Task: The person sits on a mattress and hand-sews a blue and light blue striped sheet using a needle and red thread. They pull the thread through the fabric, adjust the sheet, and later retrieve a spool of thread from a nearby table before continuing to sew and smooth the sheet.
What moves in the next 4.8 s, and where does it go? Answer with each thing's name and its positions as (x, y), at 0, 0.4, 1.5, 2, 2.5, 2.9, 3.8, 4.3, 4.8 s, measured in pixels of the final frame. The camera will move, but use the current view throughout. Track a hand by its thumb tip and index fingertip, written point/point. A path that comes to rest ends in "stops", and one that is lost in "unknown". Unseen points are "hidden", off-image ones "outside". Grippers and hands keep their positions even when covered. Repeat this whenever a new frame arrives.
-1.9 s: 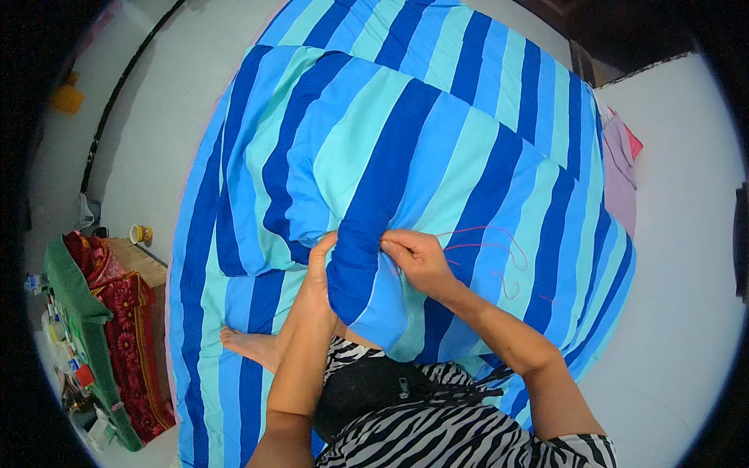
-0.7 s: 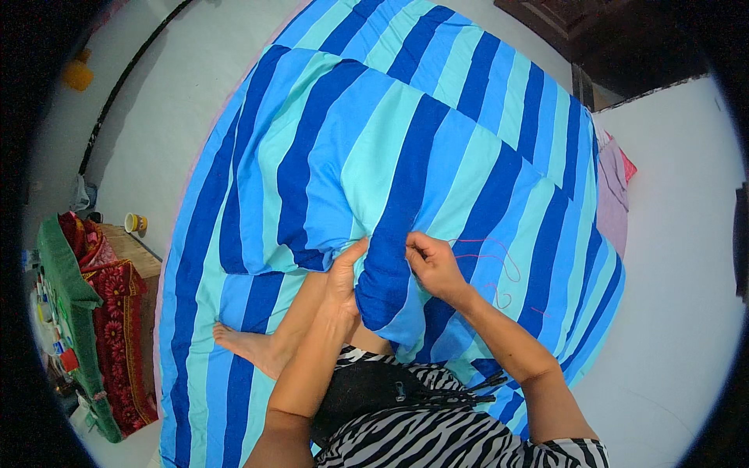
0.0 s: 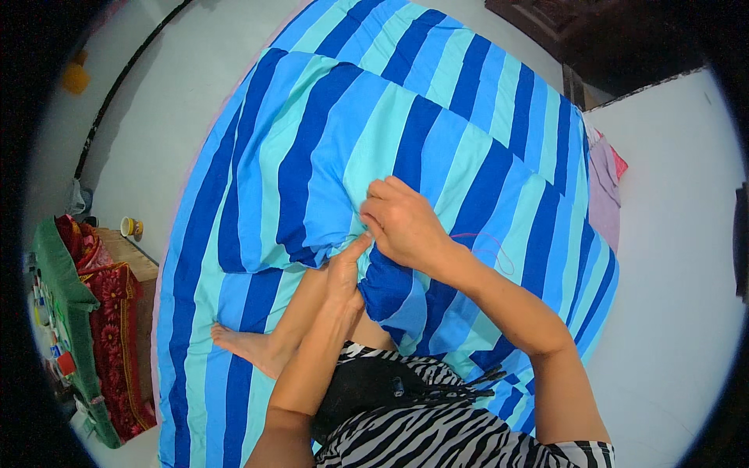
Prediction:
blue striped quilted sheet: (415, 205) (404, 221) (458, 256) (481, 261) (423, 242) (484, 277) stops
sewing needle with red thread: (366, 228) (561, 84) (555, 258) stops
left hand: (367, 234)/(372, 224) (307, 233)/(318, 225) (245, 206)/(250, 204) (271, 249)/(289, 244) (318, 259)/(306, 251) (302, 196)/(296, 210) (145, 178)/(135, 193) (153, 205)/(160, 207) (178, 228)/(181, 219)
right hand: (360, 213)/(360, 204) outside (533, 389)/(519, 387) (606, 368)/(601, 363) (555, 377)/(549, 373) (568, 346)/(584, 342) (533, 330)/(550, 316) (545, 352)/(560, 349) (585, 363)/(578, 358)

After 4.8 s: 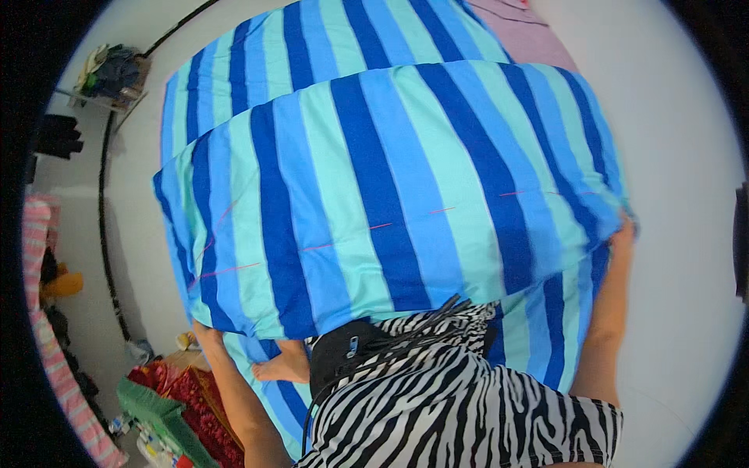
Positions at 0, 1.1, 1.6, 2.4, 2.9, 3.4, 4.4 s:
blue striped quilted sheet: (386, 199) (394, 183) (328, 217) (252, 243) (292, 231) (303, 233) (272, 235)
sewing needle with red thread: (243, 191) (243, 191) (243, 191) (243, 191) (202, 211) (550, 97) (193, 248)
left hand: (194, 314)/(195, 307) (55, 304)/(68, 294) (124, 331)/(133, 320) (194, 318)/(203, 316) (197, 324)/(204, 316) (236, 324)/(242, 318) (215, 296)/(230, 287)
right hand: (624, 210)/(616, 209) (532, 280)/(549, 281) (525, 264)/(519, 260) (542, 216)/(555, 198) (275, 167)/(283, 170) (595, 68)/(598, 73) (293, 241)/(295, 240)

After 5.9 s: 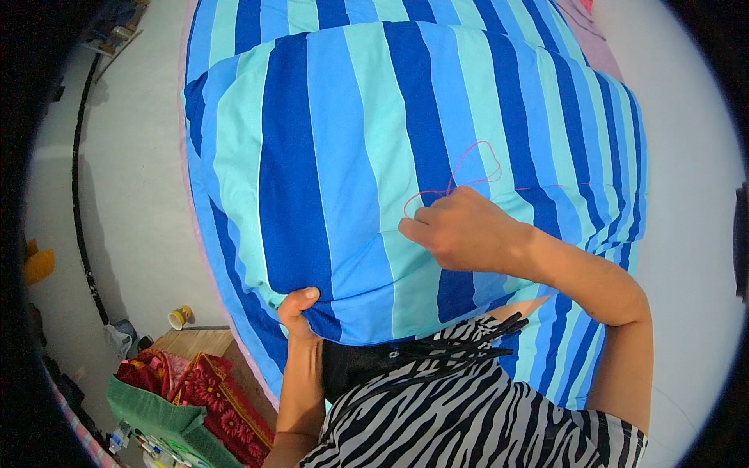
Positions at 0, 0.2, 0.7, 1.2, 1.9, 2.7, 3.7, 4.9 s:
sewing needle with red thread: (392, 230) (384, 232) (375, 238) (384, 238) (383, 238) (349, 231) (316, 242) hidden
left hand: (311, 294)/(314, 244) (311, 293)/(315, 243) (319, 291)/(320, 246) (326, 252)/(342, 237) (357, 242)/(375, 235) (359, 228)/(376, 219) (349, 235)/(360, 221) (291, 335)/(294, 326)
right hand: (435, 237)/(420, 229) (426, 241)/(416, 234) (392, 238)/(389, 236) (394, 238)/(387, 232) (386, 240)/(383, 236) (361, 228)/(361, 224) (336, 249)/(321, 241) unknown

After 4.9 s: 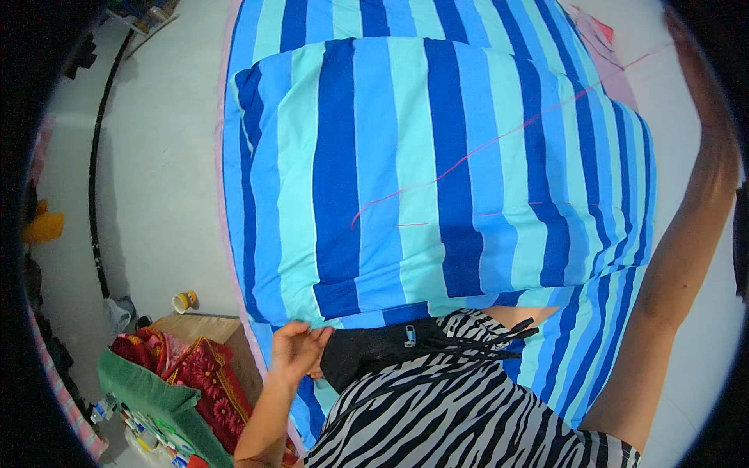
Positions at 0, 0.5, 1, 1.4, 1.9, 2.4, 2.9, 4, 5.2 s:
blue striped quilted sheet: (439, 181) (434, 174) (424, 174) (422, 174) (423, 174) (418, 180) (422, 179) (418, 180) (423, 168)
sewing needle with red thread: hidden (370, 160) (352, 220) (344, 230) (328, 231) (338, 231) (315, 231) (325, 236) (345, 228)
left hand: (304, 320)/(308, 313) (267, 223)/(264, 233) (252, 229)/(271, 230) (258, 241)/(267, 232) (262, 255)/(272, 224) (241, 259)/(248, 234) (252, 266)/(260, 232) (243, 269)/(260, 242) (279, 220)/(305, 217)

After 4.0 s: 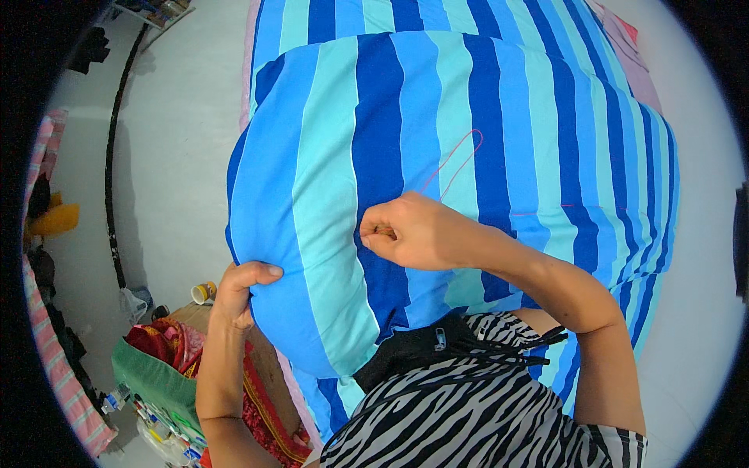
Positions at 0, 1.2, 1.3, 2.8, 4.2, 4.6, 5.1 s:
blue striped quilted sheet: (454, 181) (459, 169) (458, 169) (468, 173) (456, 185) (438, 178) (426, 177)
sewing needle with red thread: (360, 239) (381, 230) (382, 227) (382, 193) hidden (280, 199) (288, 238)
left hand: (274, 273)/(289, 244) (311, 221)/(335, 217) (314, 220)/(340, 216) (357, 219)/(365, 208) (268, 231)/(275, 231) (248, 249)/(259, 241) (240, 241)/(249, 241)
right hand: (374, 241)/(369, 238) (389, 226)/(378, 229) (388, 225)/(378, 226) (389, 210)/(388, 204) unknown

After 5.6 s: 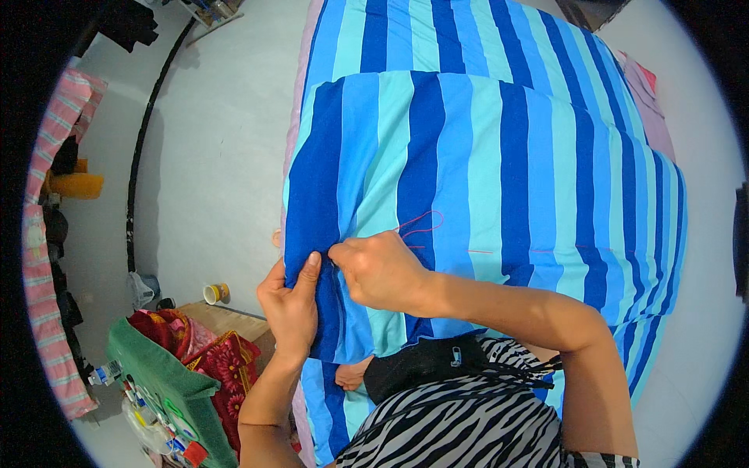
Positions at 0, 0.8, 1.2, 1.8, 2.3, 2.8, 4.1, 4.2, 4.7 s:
blue striped quilted sheet: (480, 213) (475, 213) (476, 213) (483, 210) (481, 211) (497, 214) (495, 224) (489, 219) (470, 214)
sewing needle with red thread: (329, 254) (331, 260) (341, 255) (351, 256) (356, 260) (335, 249) outside outside (281, 256)
left hand: (314, 254)/(320, 256) (272, 257)/(289, 256) (278, 253)/(304, 246) (305, 252)/(324, 242) (323, 250)/(340, 247) (338, 244)/(348, 248) (288, 253)/(284, 239) (278, 246)/(280, 241) (248, 240)/(256, 247)
right hand: (347, 261)/(345, 262) (341, 263)/(339, 258) (360, 258)/(354, 267) (368, 264)/(360, 266) (363, 262)/(359, 260) (355, 255)/(350, 248) outside outside (301, 257)/(306, 254)

